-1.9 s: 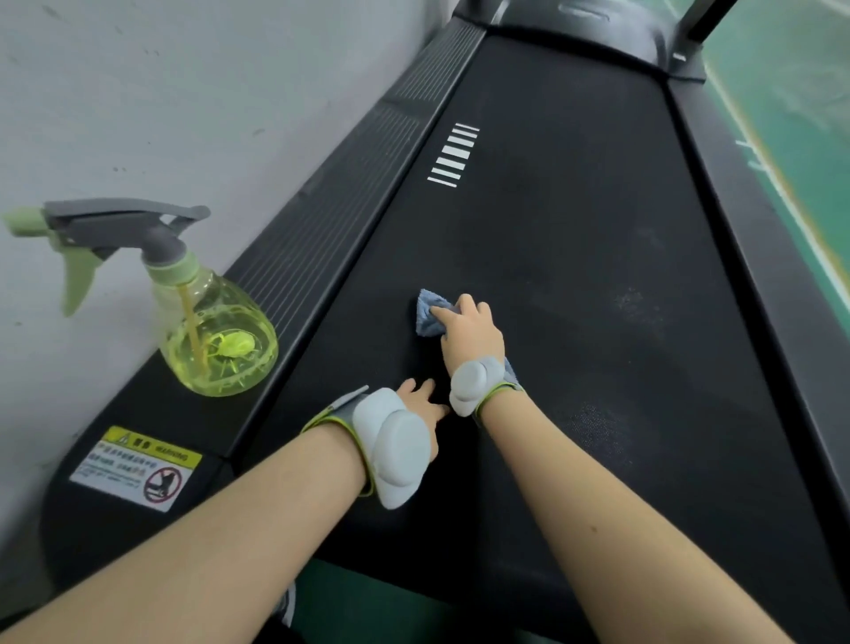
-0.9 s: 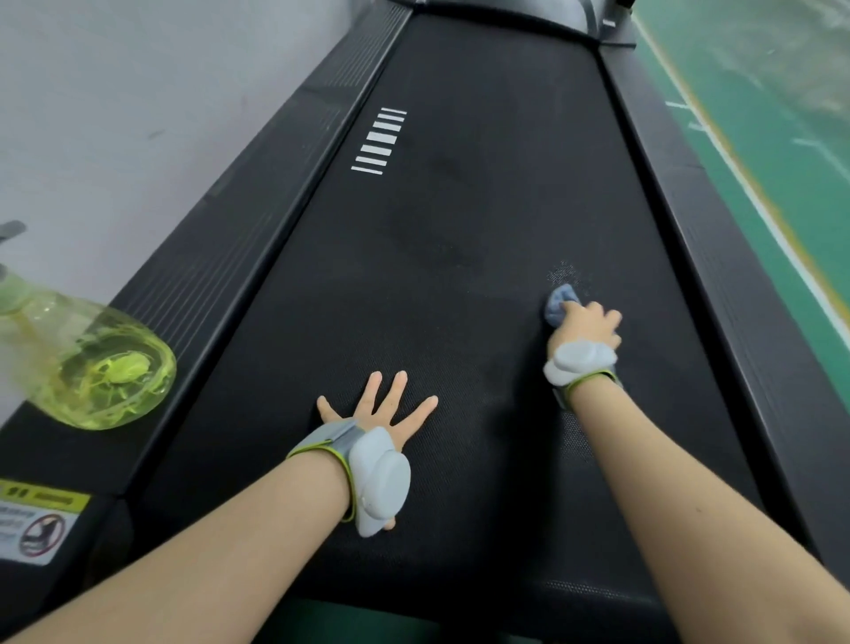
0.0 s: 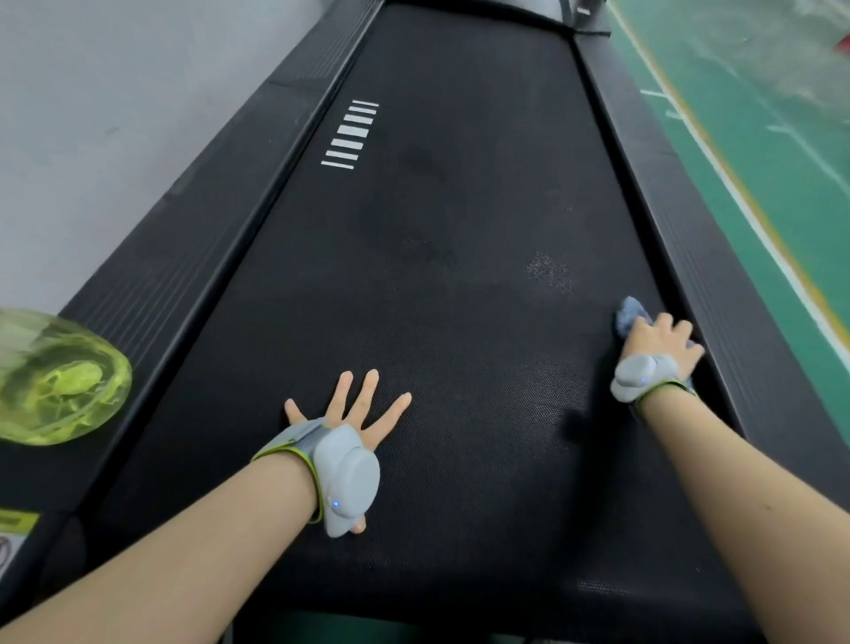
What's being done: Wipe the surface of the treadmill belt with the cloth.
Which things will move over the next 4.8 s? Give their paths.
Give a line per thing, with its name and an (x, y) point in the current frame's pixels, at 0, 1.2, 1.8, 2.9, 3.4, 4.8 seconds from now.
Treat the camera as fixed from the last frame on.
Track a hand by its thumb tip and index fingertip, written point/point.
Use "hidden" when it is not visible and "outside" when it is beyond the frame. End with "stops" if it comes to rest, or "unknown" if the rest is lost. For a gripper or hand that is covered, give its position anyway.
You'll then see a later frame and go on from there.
blue cloth: (632, 317) (263, 298) (312, 262) (412, 279) (585, 303) (716, 467)
black treadmill belt: (438, 236) (438, 236) (438, 236) (438, 236) (438, 236) (466, 227)
left hand: (353, 538)/(406, 394) (301, 459)/(349, 392) (244, 483)/(295, 403) (289, 458)/(325, 380) (386, 468)/(412, 374) (418, 424)/(400, 366)
right hand: (648, 339)/(644, 327) (304, 313)/(292, 295) (334, 294)/(336, 279) (436, 290)/(432, 273) (602, 353)/(600, 298) (597, 421)/(619, 383)

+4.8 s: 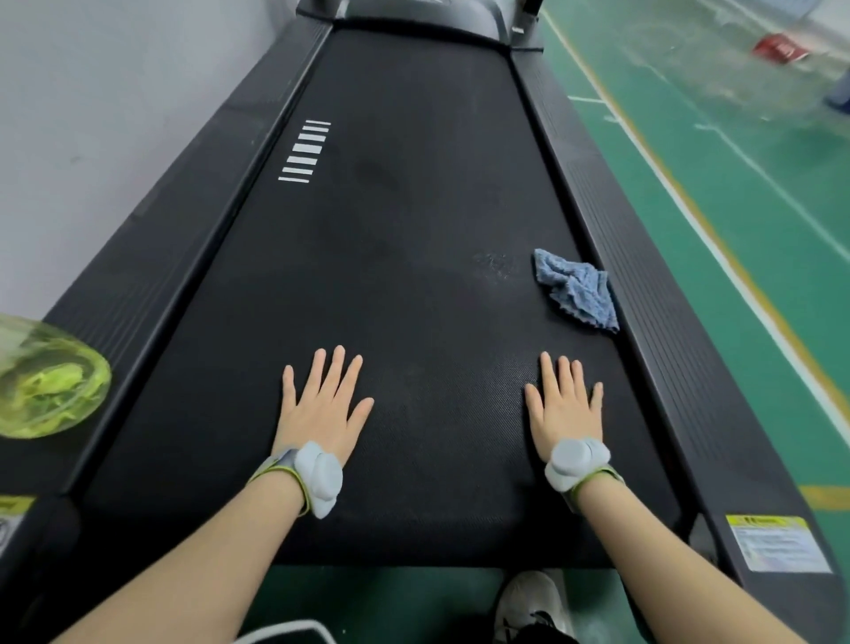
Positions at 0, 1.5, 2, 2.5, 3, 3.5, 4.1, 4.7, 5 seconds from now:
black treadmill belt: (405, 226) (396, 240) (395, 255) stops
left hand: (370, 394)/(355, 350) (349, 501)/(326, 491) (342, 594)/(316, 558) (323, 501)/(320, 444) (342, 447)/(329, 415) (340, 456)/(328, 420) (336, 488)/(325, 447) (333, 520)/(314, 470) (338, 526)/(316, 491)
right hand: (530, 384)/(548, 351) (548, 490)/(566, 442) (548, 563)/(579, 502) (543, 494)/(554, 453) (493, 420)/(511, 382) (497, 443)/(513, 390) (500, 480)/(517, 420) (498, 518)/(519, 464) (494, 529)/(517, 475)

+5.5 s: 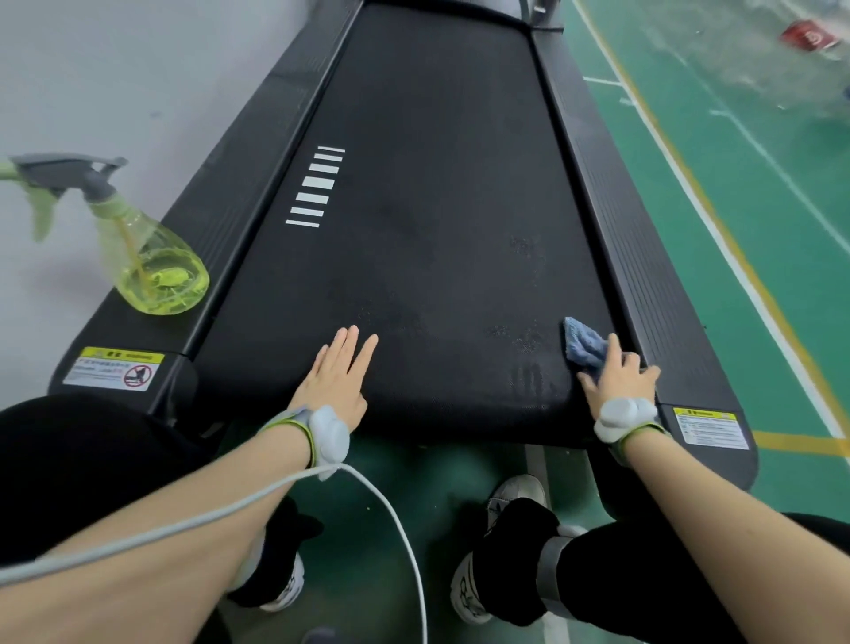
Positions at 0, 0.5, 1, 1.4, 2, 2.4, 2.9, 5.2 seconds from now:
blue cloth: (588, 347) (508, 319) (319, 294) (281, 306) (376, 291) (232, 293) (219, 319) (219, 336)
left hand: (356, 380)/(369, 324) (255, 306)/(273, 285) (244, 323)/(250, 275) (240, 365)/(232, 280) (220, 370)/(223, 291) (210, 372)/(216, 287) (213, 368)/(216, 286) (217, 324)/(225, 283)
right hand: (581, 371)/(617, 336) (512, 324)/(531, 339) (327, 308)/(340, 288) (330, 319)/(308, 314) (403, 309)/(399, 282) (256, 298)/(260, 283) (236, 346)/(220, 333) (246, 360)/(260, 350)

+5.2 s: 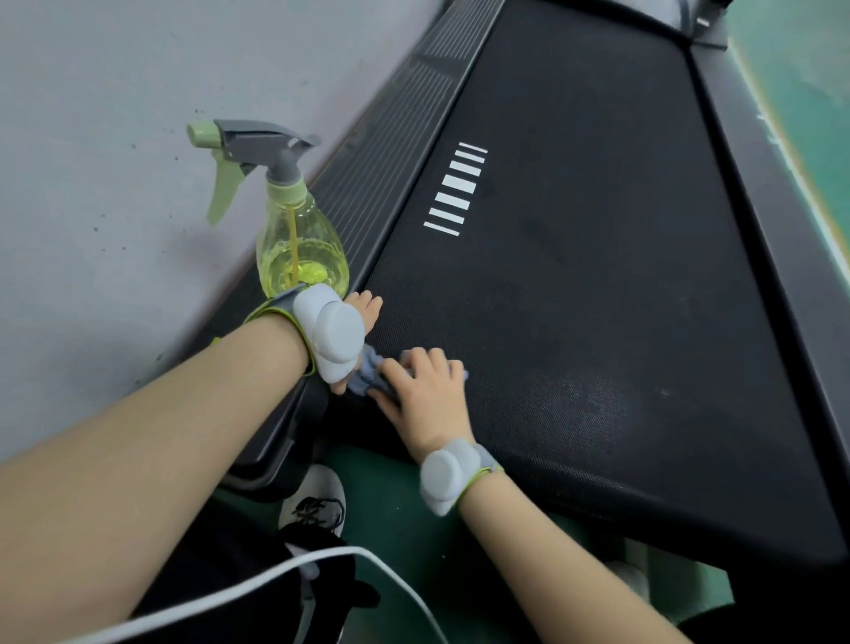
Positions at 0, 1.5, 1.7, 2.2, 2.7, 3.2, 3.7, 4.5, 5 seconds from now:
blue cloth: (382, 370) (384, 278) (410, 281) (583, 306) (626, 356) (564, 344) (756, 408) (750, 388) (678, 363)
right hand: (380, 387)/(393, 376) (386, 289)/(392, 274) (422, 289)/(419, 272) (586, 319)/(593, 323) (632, 349)/(635, 359) (564, 347)/(571, 340) (768, 406)/(782, 422) (760, 395)/(772, 395) (683, 385)/(676, 382)

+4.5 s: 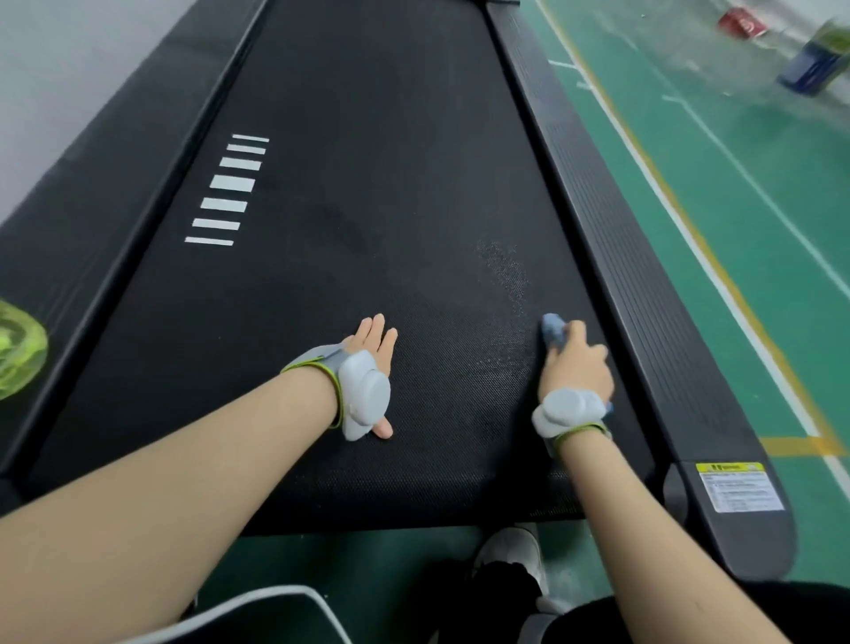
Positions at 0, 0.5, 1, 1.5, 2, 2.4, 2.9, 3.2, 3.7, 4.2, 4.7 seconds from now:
blue cloth: (555, 333) (486, 328) (399, 301) (538, 281) (490, 263) (554, 274) (509, 259) (590, 286) (400, 267) (603, 309) (470, 289)
right hand: (562, 338)/(576, 334) (492, 350)/(491, 346) (403, 311)/(398, 294) (541, 298)/(545, 288) (481, 290)/(473, 250) (549, 300)/(554, 284) (502, 280)/(497, 248) (585, 299)/(596, 285) (403, 285)/(392, 259) (591, 328)/(605, 303) (480, 310)/(469, 284)

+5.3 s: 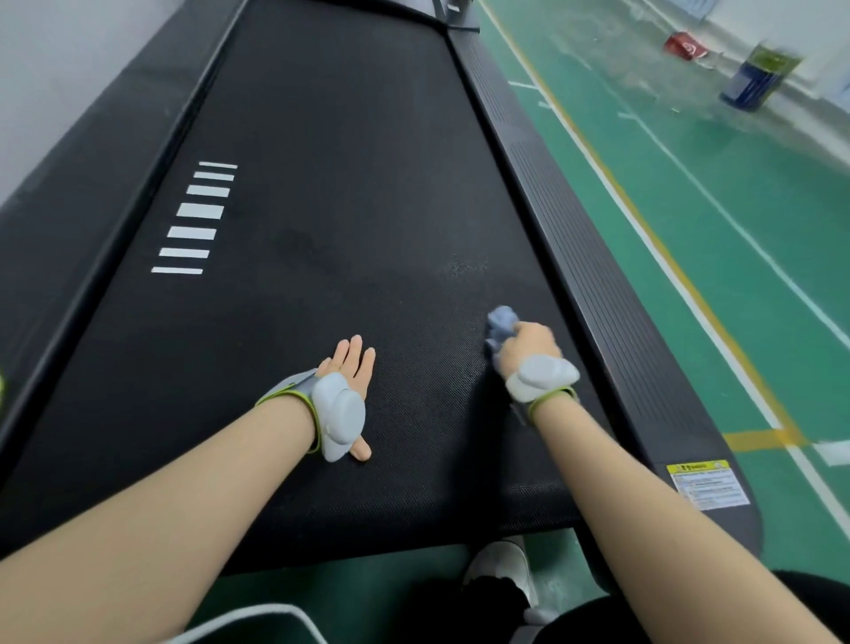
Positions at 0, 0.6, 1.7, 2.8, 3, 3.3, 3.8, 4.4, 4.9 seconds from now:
blue cloth: (502, 328) (556, 346) (287, 263) (267, 247) (175, 271) (345, 245) (148, 270) (242, 254) (96, 358)
left hand: (367, 454)/(366, 343) (369, 453)/(367, 341) (221, 458)/(231, 344) (184, 457)/(197, 351) (179, 414)/(200, 349) (176, 426)/(200, 348) (168, 416)/(186, 350) (139, 436)/(162, 355) (168, 504)/(203, 378)
right hand: (507, 338)/(513, 335) (562, 362)/(568, 372) (281, 277)/(297, 278) (267, 262)/(268, 262) (190, 287)/(181, 280) (352, 263)/(357, 260) (152, 291)/(160, 283) (246, 269)/(239, 255) (115, 361)/(81, 344)

